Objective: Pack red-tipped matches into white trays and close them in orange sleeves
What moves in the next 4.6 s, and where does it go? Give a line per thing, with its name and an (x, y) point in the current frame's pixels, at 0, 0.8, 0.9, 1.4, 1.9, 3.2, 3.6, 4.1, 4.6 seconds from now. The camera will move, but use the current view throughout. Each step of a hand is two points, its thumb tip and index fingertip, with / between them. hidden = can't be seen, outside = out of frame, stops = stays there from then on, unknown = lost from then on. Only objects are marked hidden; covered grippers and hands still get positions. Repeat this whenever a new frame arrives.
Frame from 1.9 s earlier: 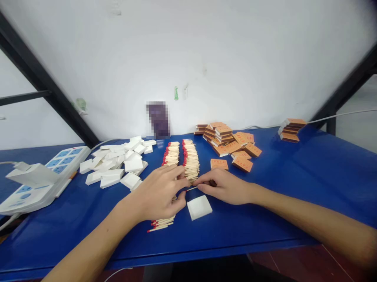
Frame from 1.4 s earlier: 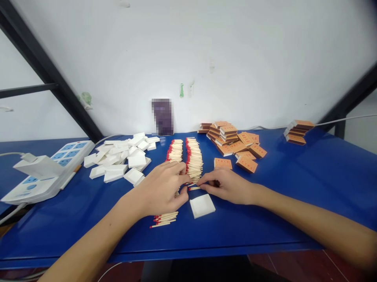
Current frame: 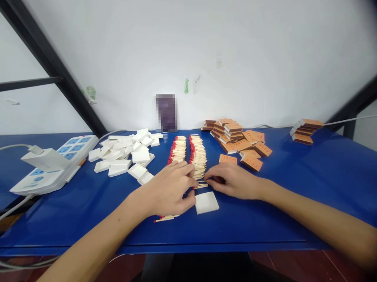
left hand: (192, 192)/(192, 196) (191, 192)/(189, 195) (191, 192)/(190, 196) (191, 187)/(192, 186) (192, 188)/(195, 186) (190, 188)/(197, 184) (190, 188)/(193, 186) stops

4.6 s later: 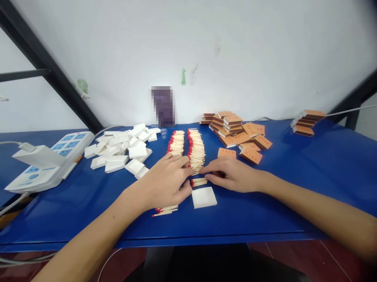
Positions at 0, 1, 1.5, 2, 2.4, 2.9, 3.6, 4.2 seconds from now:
left hand: (189, 181)/(192, 179) (189, 179)/(189, 181) (189, 178)/(195, 175) (191, 183)/(194, 183) (192, 180)/(195, 180) (199, 184)/(196, 183) (199, 182)/(196, 185) (196, 181)/(192, 184)
right hand: (206, 177)/(199, 179) (207, 177)/(205, 183) (211, 175)/(202, 179) (210, 176)/(201, 179) (210, 178)/(200, 181) (205, 187)/(202, 182) (204, 182)/(203, 183) (203, 182)/(201, 182)

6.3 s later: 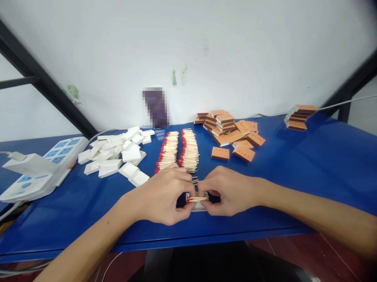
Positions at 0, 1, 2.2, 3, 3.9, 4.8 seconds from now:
white matchbox tray: (199, 204) (199, 204) (195, 200) (192, 203) (196, 193) (190, 184)
bunch of red-tipped matches: (197, 199) (196, 202) (196, 205) (193, 205) (196, 196) (191, 187)
red-tipped match: (195, 180) hidden (196, 180) (195, 180) hidden (195, 172)
left hand: (190, 205)/(190, 207) (196, 209)/(192, 201) (196, 216)/(185, 203) (193, 212)/(189, 197) (196, 201)/(190, 190) (193, 190)/(181, 183)
right hand: (206, 206)/(207, 205) (204, 203)/(208, 208) (201, 181)/(205, 185) (195, 189)/(195, 181) (211, 187)/(210, 185) (205, 173)/(205, 173)

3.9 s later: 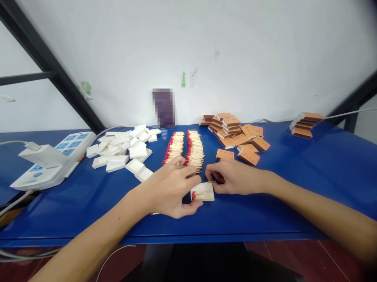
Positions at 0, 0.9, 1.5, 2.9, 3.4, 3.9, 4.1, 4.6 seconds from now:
white matchbox tray: (202, 192) (196, 183) (199, 189) (201, 192) (201, 193) (201, 193) (200, 192) (202, 188)
bunch of red-tipped matches: (201, 195) (196, 186) (199, 192) (201, 195) (201, 194) (202, 195) (201, 195) (202, 190)
red-tipped match: hidden (200, 172) (199, 188) hidden hidden hidden hidden hidden
left hand: (201, 199)/(195, 189) (198, 189)/(186, 182) (201, 196)/(192, 187) (203, 201)/(192, 191) (202, 201)/(193, 190) (202, 203)/(192, 189) (201, 204)/(192, 190) (199, 193)/(194, 183)
right hand: (215, 187)/(214, 185) (209, 174)/(209, 174) (210, 192)/(209, 192) (207, 195)/(208, 195) (207, 194)/(208, 196) (208, 194)/(208, 197) (210, 193)/(211, 196) (210, 193)/(204, 194)

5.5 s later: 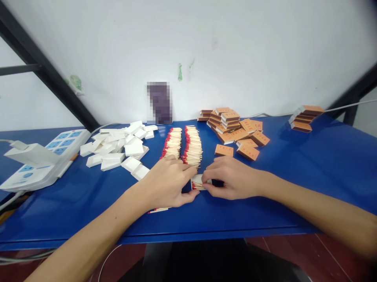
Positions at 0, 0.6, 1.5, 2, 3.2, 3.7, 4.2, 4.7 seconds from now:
bunch of red-tipped matches: (199, 186) (201, 182) (198, 181) (198, 182) (202, 193) stops
left hand: (197, 188)/(189, 181) (196, 184)/(191, 175) (195, 182)/(193, 174) (198, 184)/(195, 174) (188, 183)/(189, 172) (188, 185)/(189, 174) stops
right hand: (207, 186)/(209, 191) (208, 188)/(201, 190) (202, 184)/(202, 186) (203, 184)/(203, 186) (203, 174)/(193, 172) (204, 171)/(202, 176) (203, 173)/(198, 176) (205, 182)/(201, 181)

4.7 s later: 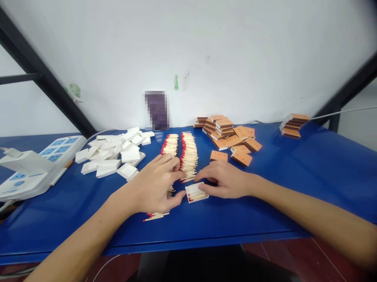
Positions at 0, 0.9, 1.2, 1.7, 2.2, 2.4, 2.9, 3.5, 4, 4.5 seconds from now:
white matchbox tray: (197, 193) (197, 193) (197, 193) (197, 193) (197, 193) (197, 193) (197, 193) (197, 193) (197, 193) (194, 201)
bunch of red-tipped matches: (197, 197) (197, 197) (197, 197) (197, 197) (197, 197) (197, 197) (197, 197) (197, 197) (197, 197) (193, 205)
left hand: (185, 193)/(185, 182) (184, 193)/(186, 181) (185, 194)/(187, 184) (185, 194)/(189, 184) (185, 194)/(187, 185) (186, 193)/(186, 185) (185, 192)/(192, 184) (190, 199)/(196, 190) (190, 193)/(192, 185) (194, 212)/(187, 196)
right hand: (200, 188)/(196, 187) (198, 179)/(193, 182) (197, 179)/(191, 180) (203, 179)/(188, 179) (200, 182)/(192, 184) (198, 180)/(195, 182) (196, 180)/(198, 181) (200, 177)/(200, 181) (202, 179)/(201, 181) (203, 187)/(203, 187)

